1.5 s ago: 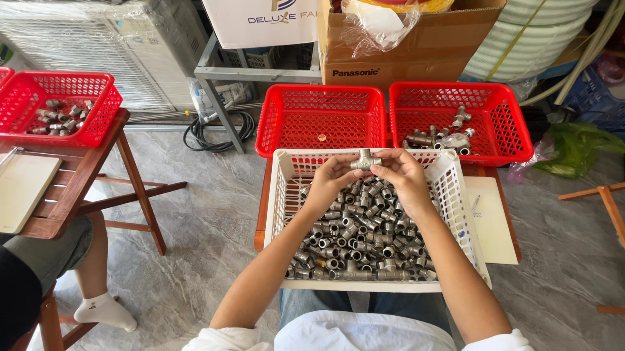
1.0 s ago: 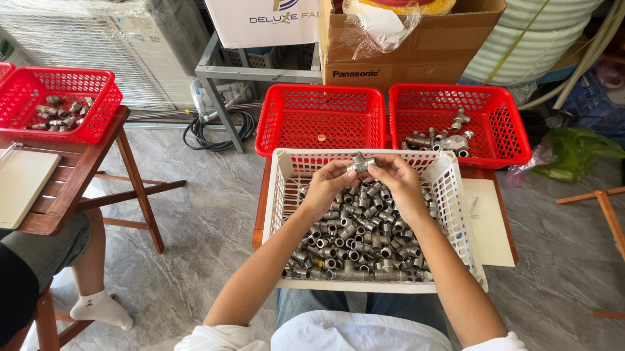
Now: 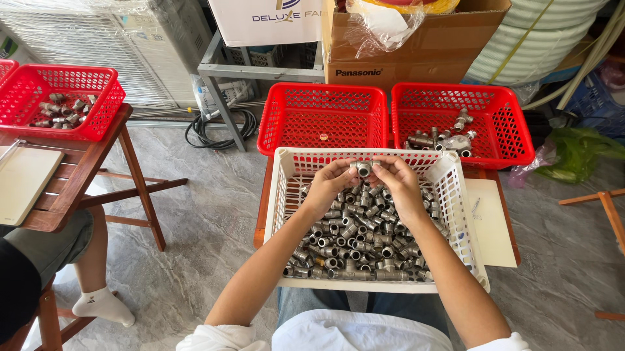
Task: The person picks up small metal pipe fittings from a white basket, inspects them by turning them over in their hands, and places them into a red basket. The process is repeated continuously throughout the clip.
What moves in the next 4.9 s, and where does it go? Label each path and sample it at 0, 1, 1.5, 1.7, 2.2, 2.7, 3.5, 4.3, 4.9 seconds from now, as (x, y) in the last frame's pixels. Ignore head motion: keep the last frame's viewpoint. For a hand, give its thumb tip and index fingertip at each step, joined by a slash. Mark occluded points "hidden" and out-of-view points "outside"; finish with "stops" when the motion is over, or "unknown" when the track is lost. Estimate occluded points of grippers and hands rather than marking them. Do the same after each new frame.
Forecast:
silver metal tee fitting: (363, 169) (362, 168) (362, 170) (361, 170) (362, 167) (358, 177) (365, 173) (484, 140) (484, 140)
blue ballpoint pen: (477, 207) (477, 207) (477, 207) (477, 207) (477, 207) (477, 207) (477, 207) (477, 207) (559, 216)
left hand: (362, 160)/(364, 149) (367, 164)/(366, 149) (364, 161)/(367, 151) (365, 164)/(366, 151) (370, 171)/(365, 152) (375, 178)/(373, 158) (370, 182)/(362, 163) (400, 228)/(399, 225) outside/(537, 308)
right hand: (371, 163)/(369, 154) (365, 170)/(366, 157) (364, 173)/(364, 164) (365, 173)/(364, 164) (368, 169)/(368, 157) (360, 178)/(348, 168) (372, 168)/(375, 154) (508, 140)/(522, 127) (544, 200)/(522, 185)

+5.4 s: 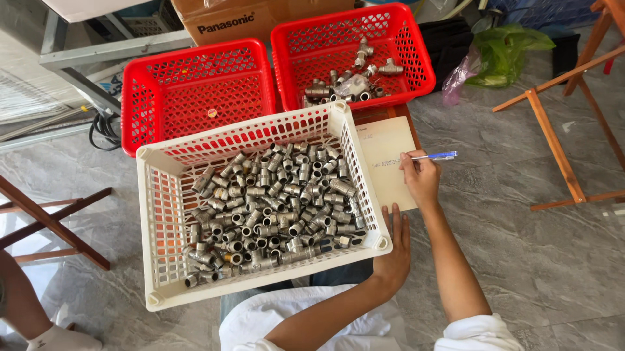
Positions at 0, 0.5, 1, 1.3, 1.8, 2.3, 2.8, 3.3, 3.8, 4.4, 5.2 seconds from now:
silver metal tee fitting: hidden hidden hidden hidden (236, 155) (211, 144) (210, 148) (209, 151) (209, 154) stops
blue ballpoint pen: (430, 157) (428, 161) (382, 176) (374, 173) stops
left hand: (406, 241)/(408, 208) (404, 240)/(406, 211) (382, 335)/(388, 311) outside/(337, 324) (204, 198)/(211, 178) (192, 147)/(195, 131) (193, 154)/(192, 136) (191, 155)/(193, 138) (195, 159)/(190, 136) (193, 154)/(194, 133) (217, 171)/(203, 143)
right hand: (398, 146)/(398, 153) (396, 146)/(394, 151) (387, 152)/(378, 140) (298, 212)/(291, 195) (233, 162)/(226, 143) (216, 148)/(212, 135) (212, 155)/(214, 138) (209, 156)/(210, 138) (214, 150)/(213, 142) stops

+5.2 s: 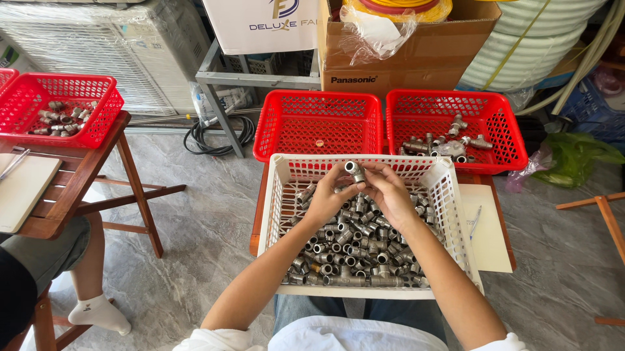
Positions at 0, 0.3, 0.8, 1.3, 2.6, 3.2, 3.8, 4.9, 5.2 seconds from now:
silver metal tee fitting: (355, 172) (356, 171) (359, 177) (357, 179) (354, 183) (473, 144) (476, 156) stops
blue ballpoint pen: (475, 222) (475, 222) (475, 222) (475, 222) (475, 222) (475, 222) (475, 222) (534, 222) (532, 223)
left hand: (375, 180)/(365, 157) (376, 179)/(364, 159) (378, 187)/(367, 160) (378, 188)/(368, 160) (372, 193)/(366, 158) (384, 201)/(375, 159) (465, 303)/(474, 288) (502, 303)/(510, 266) (499, 303)/(508, 267)
right hand: (363, 168)/(359, 159) (372, 158)/(360, 159) (368, 164)/(363, 162) (367, 173)/(357, 169) (354, 175)/(354, 178) (486, 125)/(491, 130) (483, 194)/(492, 188) (509, 202)/(509, 212) (508, 205)/(509, 214)

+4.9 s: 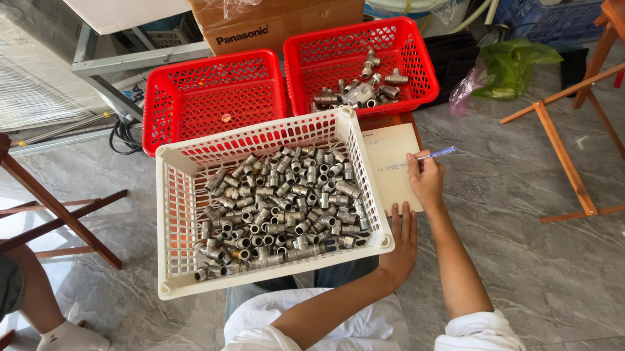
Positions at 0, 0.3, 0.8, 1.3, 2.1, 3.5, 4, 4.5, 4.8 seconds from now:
silver metal tee fitting: hidden hidden hidden hidden (244, 161) (237, 164) (237, 163) (233, 164) (232, 165)
blue ballpoint pen: (430, 156) (429, 156) (388, 176) (381, 166) stops
left hand: (415, 241)/(417, 204) (413, 241)/(416, 205) (399, 339)/(405, 315) outside/(348, 327) (242, 165)/(246, 161) (227, 165)/(232, 151) (231, 169)/(226, 144) stops
right hand: (402, 141)/(405, 151) (403, 143)/(405, 153) (398, 163)/(384, 146) (327, 193)/(333, 191) (248, 157)/(249, 145) (248, 155)/(247, 151) (251, 162)/(248, 147) stops

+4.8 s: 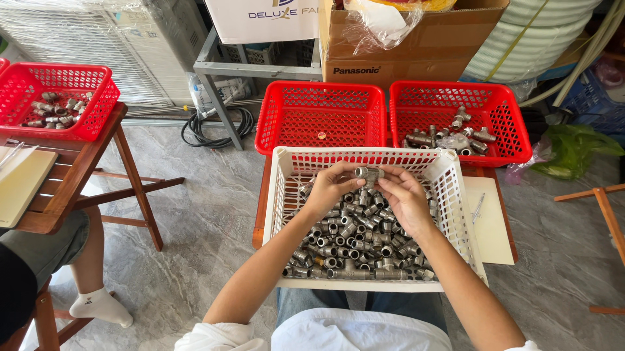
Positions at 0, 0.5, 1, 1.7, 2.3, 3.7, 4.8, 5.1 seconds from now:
silver metal tee fitting: (368, 175) (368, 185) (369, 183) (376, 183) (368, 184) (428, 154) hidden hidden
blue ballpoint pen: (478, 209) (478, 209) (478, 209) (478, 209) (478, 209) hidden (534, 196) (535, 209)
left hand: (374, 177)/(373, 158) (381, 188)/(381, 168) (387, 198)/(384, 165) (383, 195)/(379, 167) (381, 195)/(380, 168) (386, 193)/(380, 161) (547, 346)/(553, 310) (507, 283)/(515, 248)
right hand: (378, 178)/(378, 163) (371, 184)/(359, 174) (380, 171)/(371, 179) (374, 177)/(358, 185) (377, 174)/(370, 176) (438, 147)/(442, 151) (535, 192)/(527, 176) (517, 188)/(512, 191)

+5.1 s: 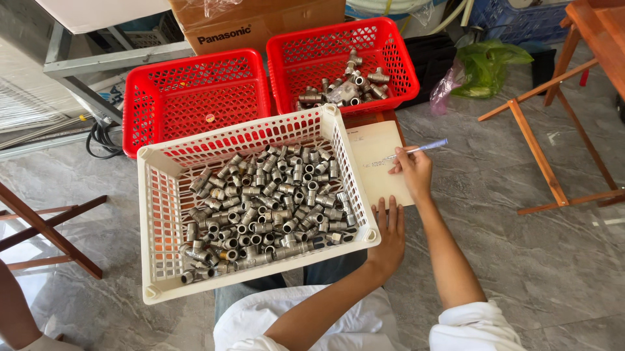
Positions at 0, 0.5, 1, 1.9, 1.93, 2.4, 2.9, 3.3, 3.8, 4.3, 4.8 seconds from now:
blue ballpoint pen: (418, 149) (419, 151) (385, 167) (369, 167) stops
left hand: (403, 230)/(405, 193) (400, 229)/(407, 192) (402, 258)/(408, 221) outside outside/(288, 345) (207, 155)/(208, 135) (198, 141)/(192, 135) (195, 138)/(205, 133) (193, 144)/(196, 127) (193, 144)/(196, 129) (200, 151)/(193, 129)
right hand: (391, 134)/(389, 138) (396, 133)/(394, 143) (377, 154)/(367, 147) (296, 227)/(298, 218) (291, 223)/(294, 216) (192, 128)/(194, 134) (201, 137)/(210, 142) (213, 126)/(219, 137) (211, 130)/(215, 131) (211, 138)/(212, 127) (210, 133)/(218, 133)

